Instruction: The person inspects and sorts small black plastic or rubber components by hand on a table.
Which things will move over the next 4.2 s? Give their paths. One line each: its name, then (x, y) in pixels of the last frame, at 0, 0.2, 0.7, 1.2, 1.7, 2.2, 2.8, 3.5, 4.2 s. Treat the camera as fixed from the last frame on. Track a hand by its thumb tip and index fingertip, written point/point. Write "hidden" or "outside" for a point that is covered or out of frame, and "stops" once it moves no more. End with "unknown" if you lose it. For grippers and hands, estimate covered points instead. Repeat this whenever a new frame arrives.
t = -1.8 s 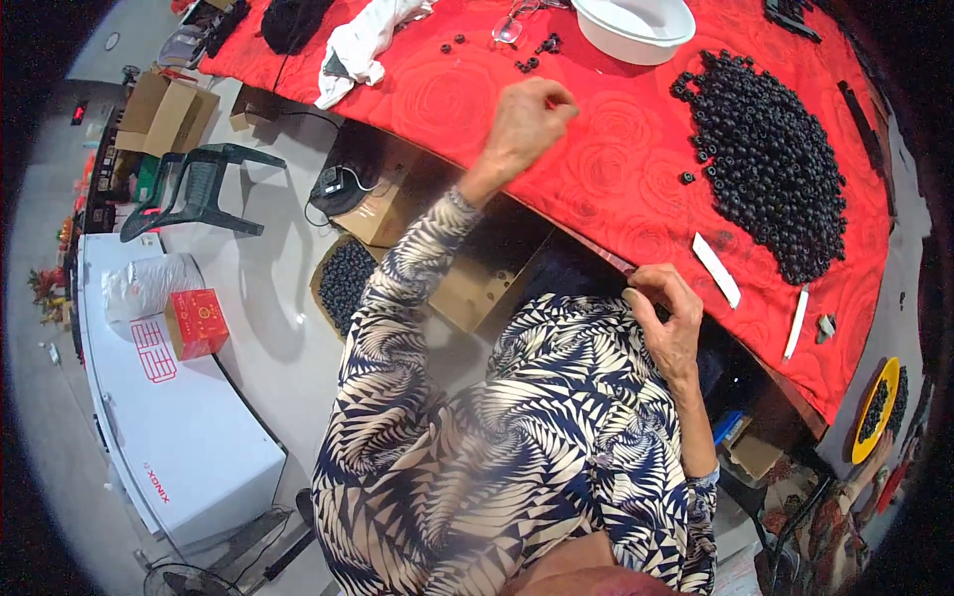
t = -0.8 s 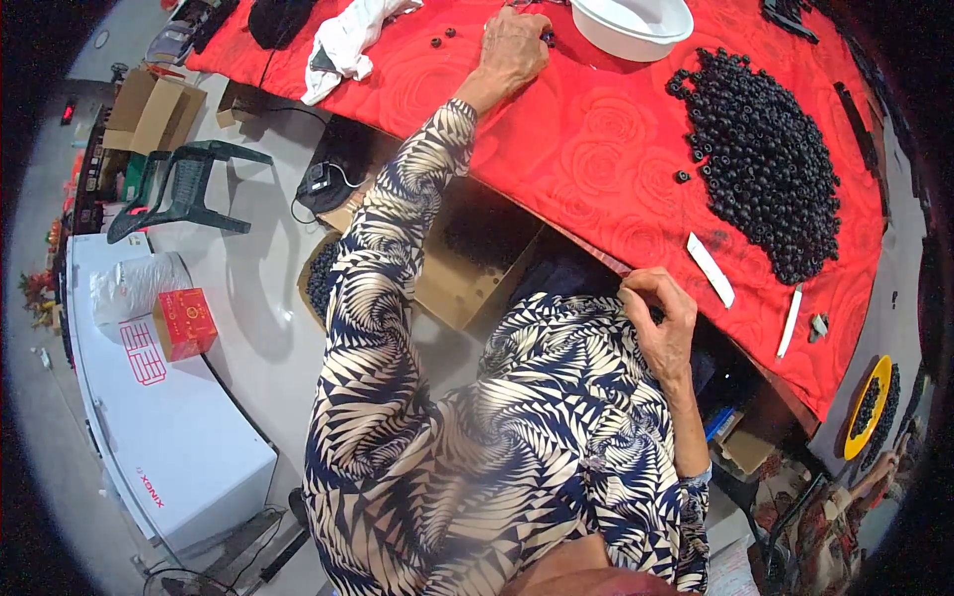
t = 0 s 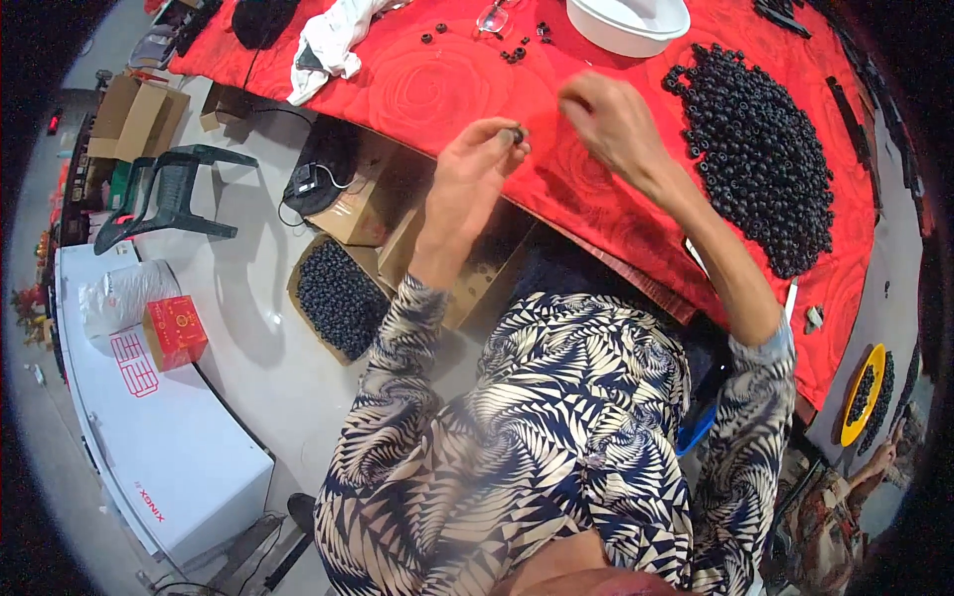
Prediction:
small black plastic ring: (516, 136) (512, 149) (511, 161) (530, 169) (526, 176) (543, 193) (592, 224) (621, 252) (602, 238)
left hand: (502, 134)/(512, 123) (489, 150)/(505, 135) (488, 162)/(504, 148) (513, 183)/(521, 160) (510, 187)/(517, 167) (530, 201)/(538, 183) (577, 227)/(586, 209) (604, 255)/(612, 238) (588, 240)/(603, 224)
right hand: (573, 103)/(573, 97) (535, 39)/(534, 32) (516, 27)/(520, 24) (553, 28)/(549, 24) (560, 20)/(562, 14) (543, 29)/(547, 25) (641, 249)/(641, 236) (638, 260)/(638, 249) (597, 133)/(594, 120)

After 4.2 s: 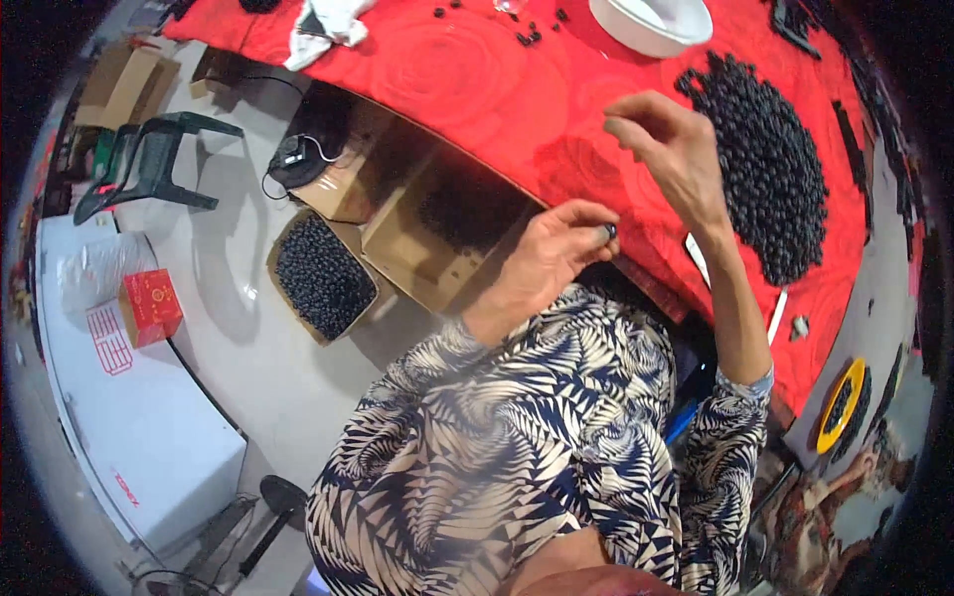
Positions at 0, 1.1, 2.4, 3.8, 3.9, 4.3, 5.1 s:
small black plastic ring: (608, 231) (572, 207) (590, 213) (657, 279) stops
left hand: (594, 232)/(609, 218) (572, 220)/(580, 200) (577, 216)/(586, 203) (627, 274)/(635, 256) (628, 274)/(635, 256) (626, 266)/(635, 258) (624, 266)/(630, 260)
right hand: (615, 126)/(612, 114) (585, 21)/(588, 19) (578, 35)/(589, 33) (661, 279)/(661, 265) (659, 279)/(660, 264) (654, 279)/(657, 265) (633, 286)/(657, 272)

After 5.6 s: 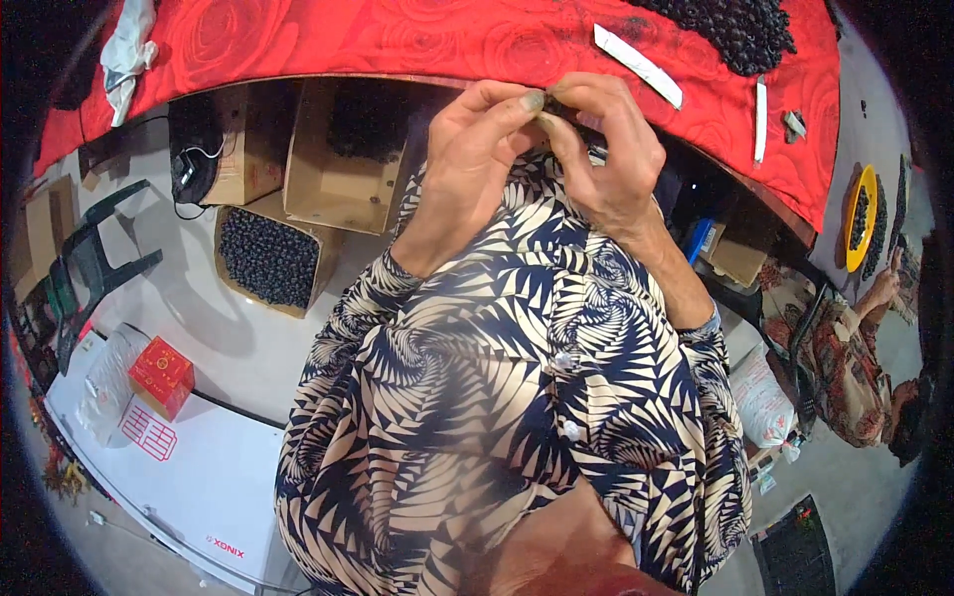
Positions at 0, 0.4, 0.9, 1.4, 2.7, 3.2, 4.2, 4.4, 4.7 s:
small black plastic ring: (546, 103) (552, 98) outside hidden outside stops
small black plastic ring: hidden hidden hidden outside outside (312, 45) (342, 74) (346, 73) (371, 63)
left hand: (520, 100)/(529, 94) (517, 95)/(523, 87) (482, 87)/(491, 81) outside outside (326, 53)/(321, 35) (350, 87)/(350, 61) (347, 83)/(348, 62) (367, 71)/(368, 59)
right hand: (552, 117)/(566, 97) (548, 118)/(564, 88) outside outside (497, 5)/outside outside outside outside outside

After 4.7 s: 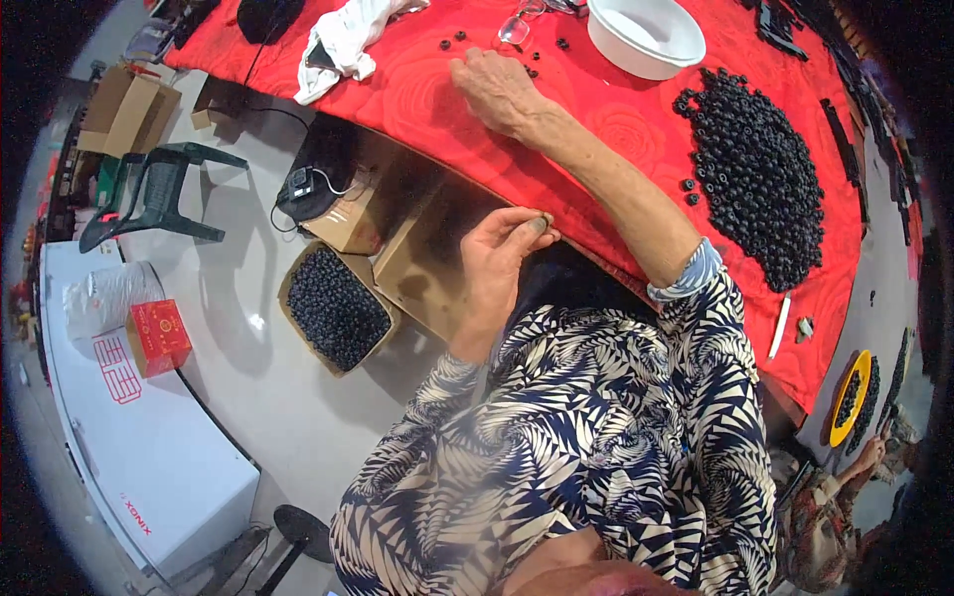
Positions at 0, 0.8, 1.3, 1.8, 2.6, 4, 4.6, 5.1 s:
small black plastic ring: (546, 222) (613, 257) (632, 287) (632, 285) (604, 256) (663, 304) (661, 302) (666, 294)
left hand: (535, 223)/(538, 214) (606, 265)/(604, 239) (619, 291)/(624, 270) (618, 285)/(622, 269) (593, 260)/(602, 246) (649, 297)/(657, 280) (646, 293)/(652, 281) (651, 292)/(659, 277)
right hand: (468, 86)/(466, 73) (659, 276)/(656, 263) (647, 291)/(647, 277) (643, 290)/(641, 279) (560, 51)/(556, 50) (683, 316)/(673, 301) (666, 312)/(670, 300) (692, 305)/(687, 296)

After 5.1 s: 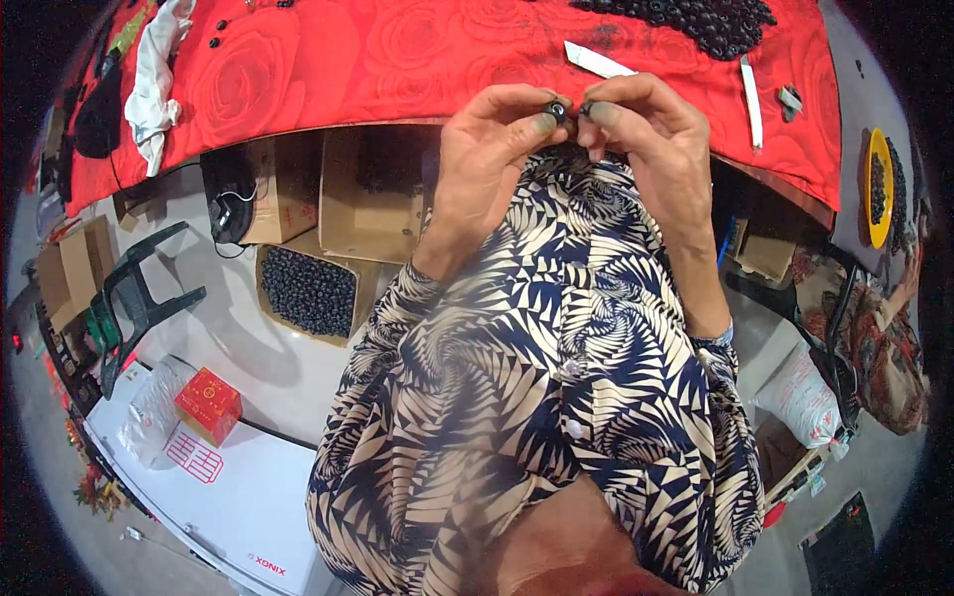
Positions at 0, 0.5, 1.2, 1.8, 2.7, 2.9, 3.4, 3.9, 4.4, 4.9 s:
left hand: (540, 118)/(543, 95) (541, 129)/(544, 107) (540, 117)/(549, 102) (533, 116)/(534, 103) (540, 120)/(545, 111) (541, 119)/(544, 113) (540, 122)/(544, 110) (542, 128)/(542, 111) (542, 125)/(542, 112) (531, 130)/(534, 118)
right hand: (605, 110)/(592, 101) (598, 104)/(582, 101) (583, 109)/(580, 99) (557, 135)/(576, 101) (585, 116)/(578, 108) (589, 113)/(582, 105) (583, 111)/(576, 103) (580, 118)/(570, 108) (579, 116)/(573, 107) (549, 147)/(566, 113)

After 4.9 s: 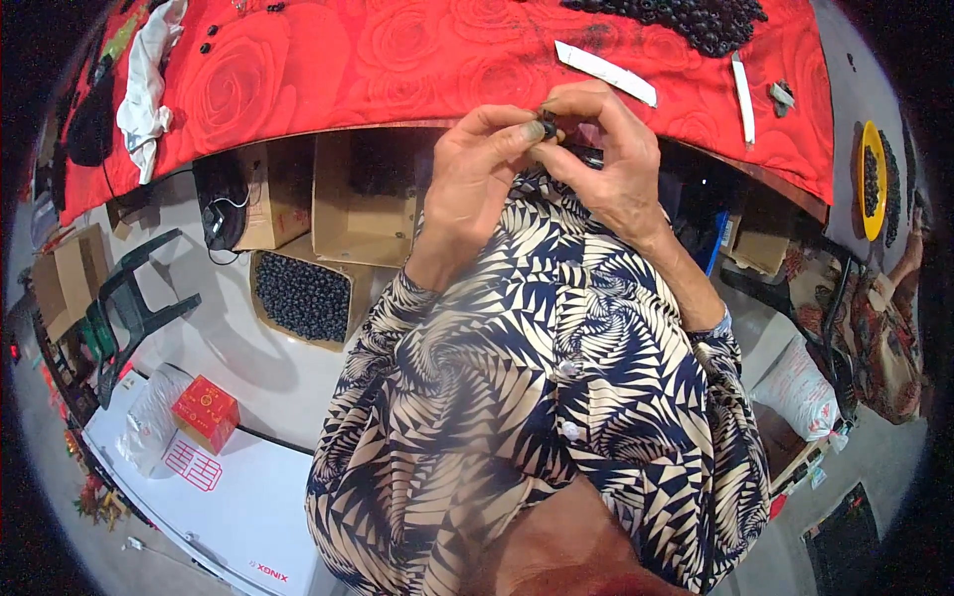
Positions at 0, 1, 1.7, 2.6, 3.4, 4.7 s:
small black plastic ring: (546, 127) (562, 121) (565, 132) (539, 105) (531, 105) (541, 95)
white-wrapped knife blade: (607, 72) (607, 72) (601, 69) (636, 92) (604, 117) (603, 139)
left hand: (521, 129)/(525, 117) (535, 120)/(545, 108) (554, 133)/(561, 107) (516, 104)/(538, 86) (520, 110)/(526, 94) (523, 101)/(523, 75)
right hand: (540, 146)/(556, 112) (556, 140)/(570, 106) (602, 88)/(608, 62) (628, 106)/(627, 85) (592, 127)/(595, 97) (579, 147)/(592, 116)

